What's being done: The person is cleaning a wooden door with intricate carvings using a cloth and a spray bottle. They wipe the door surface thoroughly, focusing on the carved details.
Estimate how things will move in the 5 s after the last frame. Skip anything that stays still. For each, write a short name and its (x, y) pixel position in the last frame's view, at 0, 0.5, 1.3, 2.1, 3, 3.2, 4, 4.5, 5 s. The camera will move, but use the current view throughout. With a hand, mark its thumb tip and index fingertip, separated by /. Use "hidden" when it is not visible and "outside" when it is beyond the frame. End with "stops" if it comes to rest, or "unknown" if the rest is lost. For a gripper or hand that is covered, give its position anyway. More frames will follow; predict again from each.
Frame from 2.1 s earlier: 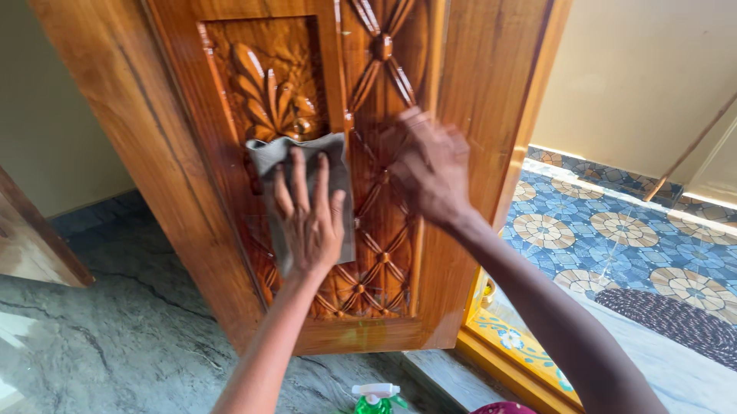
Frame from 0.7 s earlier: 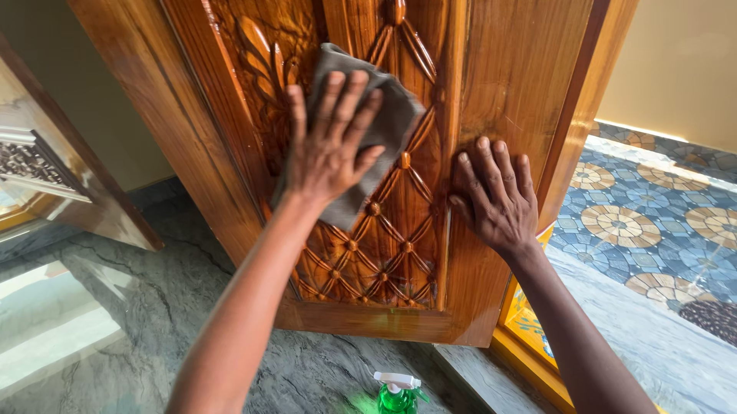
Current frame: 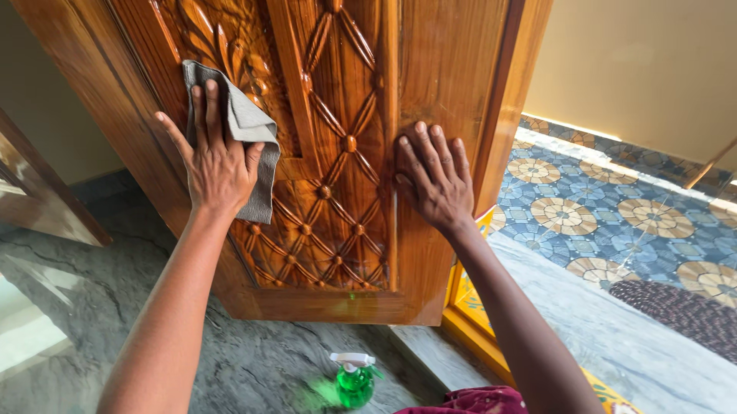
grey cleaning cloth: (233, 140) (288, 113) (176, 175) (173, 164) (262, 159) (229, 161) (162, 194) (191, 158) (284, 156)
left hand: (267, 136)/(225, 94) (339, 101)/(294, 59) (189, 153)/(152, 127) (199, 143)/(150, 118) (315, 166)/(297, 117) (276, 160)/(253, 115) (145, 167)/(113, 150) (191, 140)/(180, 103) (325, 159)/(306, 112)
right hand: (399, 174)/(405, 137) (403, 179)/(407, 142) (413, 180)/(423, 145) (409, 181)/(422, 147) (411, 180)/(420, 146) (411, 180)/(422, 147) (414, 184)/(428, 151) (413, 182)/(424, 150) (411, 183)/(421, 152)

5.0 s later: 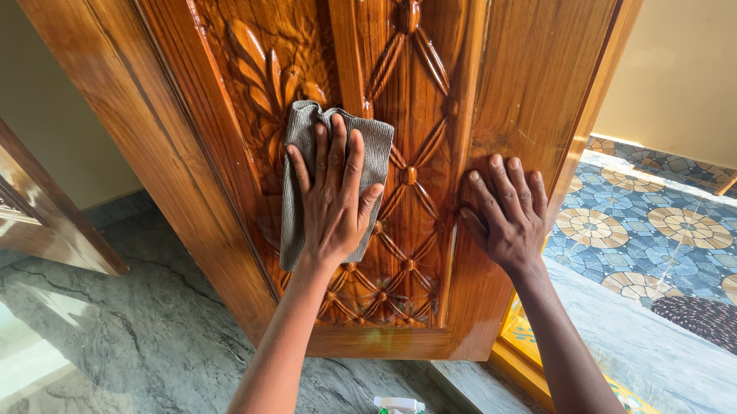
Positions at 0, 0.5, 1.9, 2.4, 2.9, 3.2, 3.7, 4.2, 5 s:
grey cleaning cloth: (334, 182) (241, 189) (321, 180) (244, 194) (323, 194) (408, 179) (410, 197) (412, 168) (469, 151)
left hand: (378, 184)/(359, 134) (274, 178)/(235, 138) (360, 178)/(355, 135) (271, 172)/(222, 135) (340, 172)/(326, 138) (446, 165)/(421, 118) (377, 194)/(362, 156) (320, 190)/(318, 160) (317, 201)/(299, 164)
right hand: (462, 206)/(474, 173) (462, 207)/(476, 174) (463, 206)/(475, 174) (462, 207)/(474, 174) (462, 208)/(472, 176) (472, 209)/(477, 180) (385, 203)/(397, 152) (371, 193)/(369, 142) (428, 161)/(430, 125)

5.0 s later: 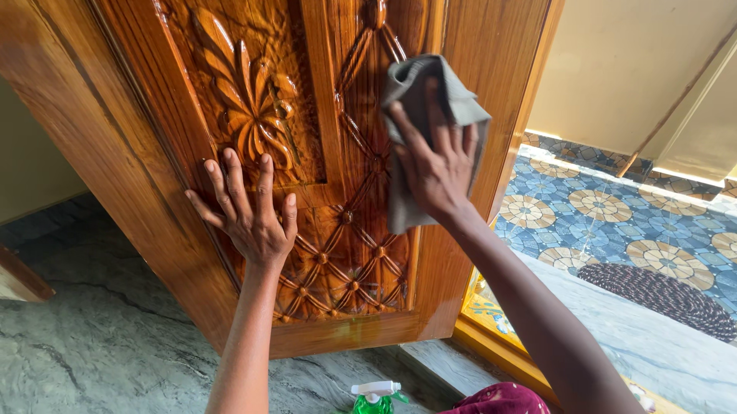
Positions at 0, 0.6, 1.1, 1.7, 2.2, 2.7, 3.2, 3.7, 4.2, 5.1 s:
grey cleaning cloth: (432, 136) (369, 239) (464, 170) (427, 117) (351, 242) (366, 141) (474, 177) (391, 160) (375, 253) (443, 238)
left hand: (289, 192)/(266, 156) (279, 197)/(265, 159) (277, 201)/(263, 166) (278, 205)/(262, 169) (272, 212)/(261, 172) (272, 213)/(262, 174) (271, 210)/(261, 172) (271, 210)/(259, 172) (269, 211)/(259, 173) (265, 208)/(253, 170)
right hand: (395, 147)/(395, 112) (345, 259)/(315, 245) (434, 186)/(438, 141) (397, 128)/(401, 80) (327, 273)/(294, 246) (337, 169)/(333, 112) (444, 182)/(458, 141) (357, 179)/(360, 133) (353, 279)/(325, 257) (422, 254)/(414, 227)

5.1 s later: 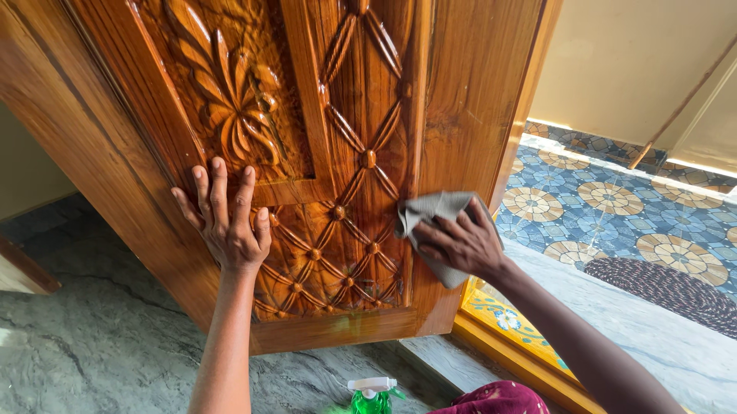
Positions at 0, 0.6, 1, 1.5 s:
grey cleaning cloth: (444, 235) (378, 176) (378, 161) (405, 126)
left hand: (262, 206)/(250, 168) (402, 180)/(385, 129) (419, 160)/(409, 132) (455, 145)/(465, 94)
right hand: (423, 251)/(415, 223) (399, 188)/(394, 144) (441, 168)/(454, 131) (432, 178)/(445, 142)

